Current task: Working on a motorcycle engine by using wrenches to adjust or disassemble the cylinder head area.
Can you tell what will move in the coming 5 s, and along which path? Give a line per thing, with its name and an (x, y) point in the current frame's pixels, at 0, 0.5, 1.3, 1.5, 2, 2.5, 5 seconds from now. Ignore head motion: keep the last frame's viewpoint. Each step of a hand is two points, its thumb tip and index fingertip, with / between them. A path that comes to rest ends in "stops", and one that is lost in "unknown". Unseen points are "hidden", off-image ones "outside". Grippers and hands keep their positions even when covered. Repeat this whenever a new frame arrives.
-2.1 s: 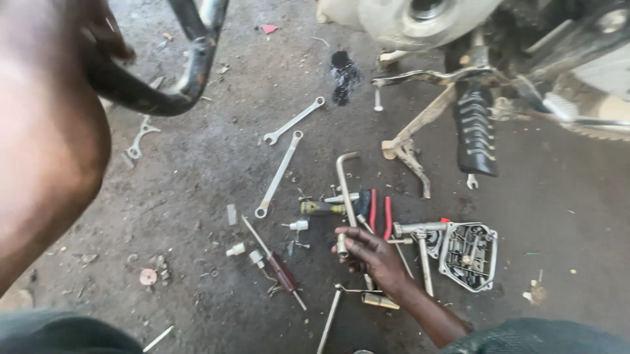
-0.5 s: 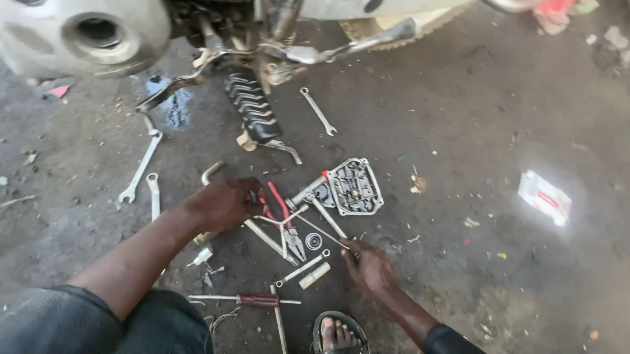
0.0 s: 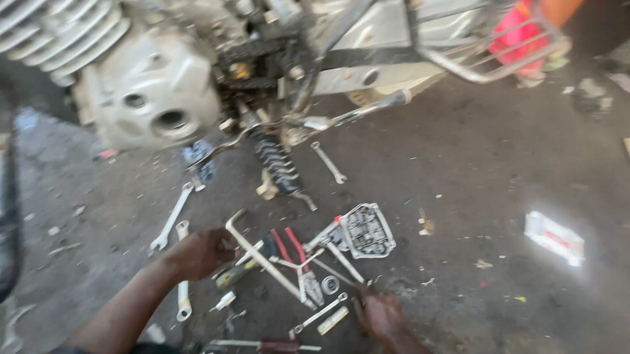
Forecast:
thin metal rod with bent tip: (337, 275) (326, 277) (299, 353) (292, 342) (298, 303) (311, 292) (317, 308)
left hand: (221, 255)/(230, 251) (159, 276)/(186, 266) (169, 271)/(166, 265) (152, 250)/(144, 243) (118, 258)/(111, 252) (128, 254)/(123, 250) outside
right hand: (355, 300)/(355, 282) (340, 294)/(348, 296) outside (309, 353)/(324, 353) (308, 316)/(309, 314) (327, 297)/(328, 294) (322, 233)/(313, 225)

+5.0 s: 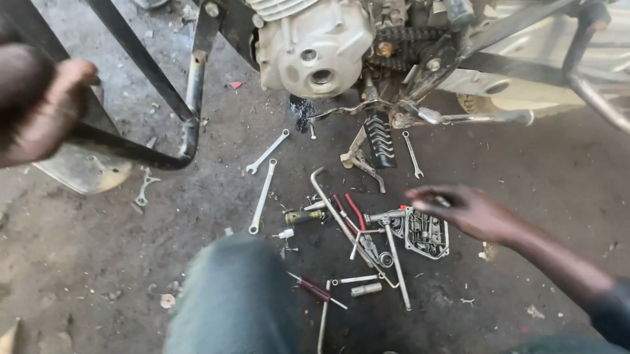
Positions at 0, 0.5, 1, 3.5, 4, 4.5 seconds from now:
T-shaped metal handle tool: (395, 252) (395, 252) (395, 252) hidden (394, 103) (353, 97)
long straight steel rod: hidden (207, 324) (222, 324) (355, 40) (334, 6) (309, 30)
small chrome socket: (443, 201) (367, 229) (358, 259) hidden hidden hidden
right hand: (423, 203)/(410, 196) (370, 237)/(357, 224) (356, 267)/(354, 253) unknown

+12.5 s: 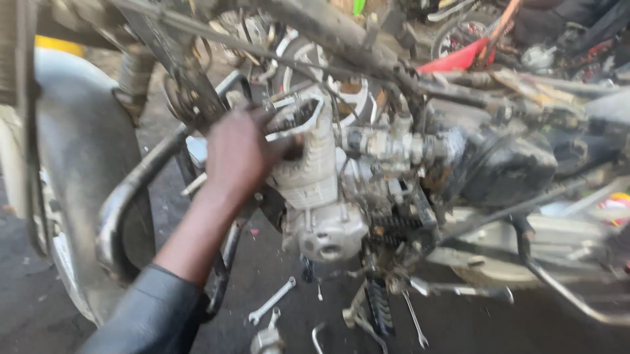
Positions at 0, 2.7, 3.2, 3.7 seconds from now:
long straight steel rod: (197, 183) (303, 229) (314, 207) (317, 188)
left hand: (291, 140)/(278, 129) (302, 190)/(321, 187) (307, 164)/(320, 164) (311, 159)/(322, 157)

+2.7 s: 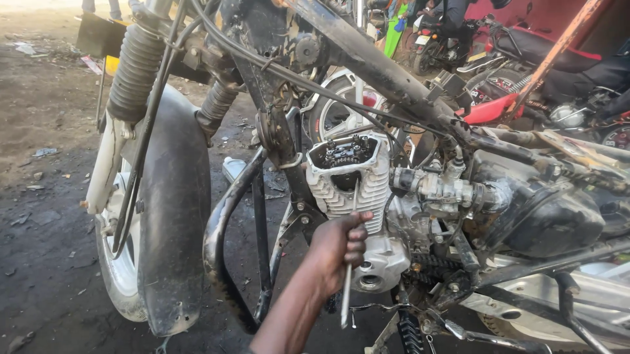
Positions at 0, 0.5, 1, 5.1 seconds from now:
long straight steel rod: (350, 254) (365, 234) (368, 218) (379, 222)
left hand: (353, 217)/(371, 217) (359, 195)/(370, 196) (361, 190)/(373, 190) (377, 213)/(382, 241)

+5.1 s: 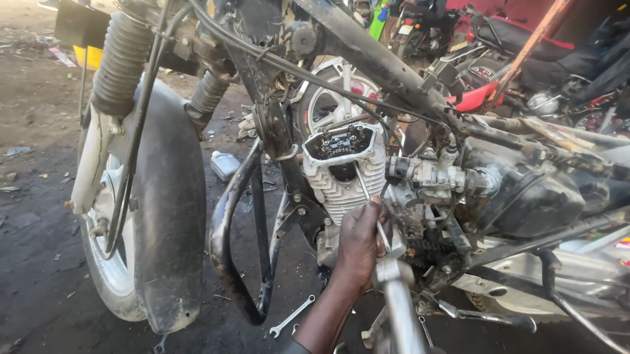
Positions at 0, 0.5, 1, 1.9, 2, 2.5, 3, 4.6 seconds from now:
T-shaped metal handle tool: hidden hidden (415, 281) outside outside outside outside hidden
long straight steel rod: (372, 207) (372, 207) (371, 205) (356, 227) (354, 229) (347, 239) (367, 201) (367, 201)
long L-shaped socket wrench: hidden hidden hidden outside outside outside outside (317, 330)
left hand: (374, 196)/(380, 223) (376, 197)/(383, 226) (374, 196)/(378, 225) (351, 224)/(347, 243) (352, 231)/(352, 246) (359, 243)/(356, 257) (327, 346)/(325, 337) (320, 267)/(322, 272)

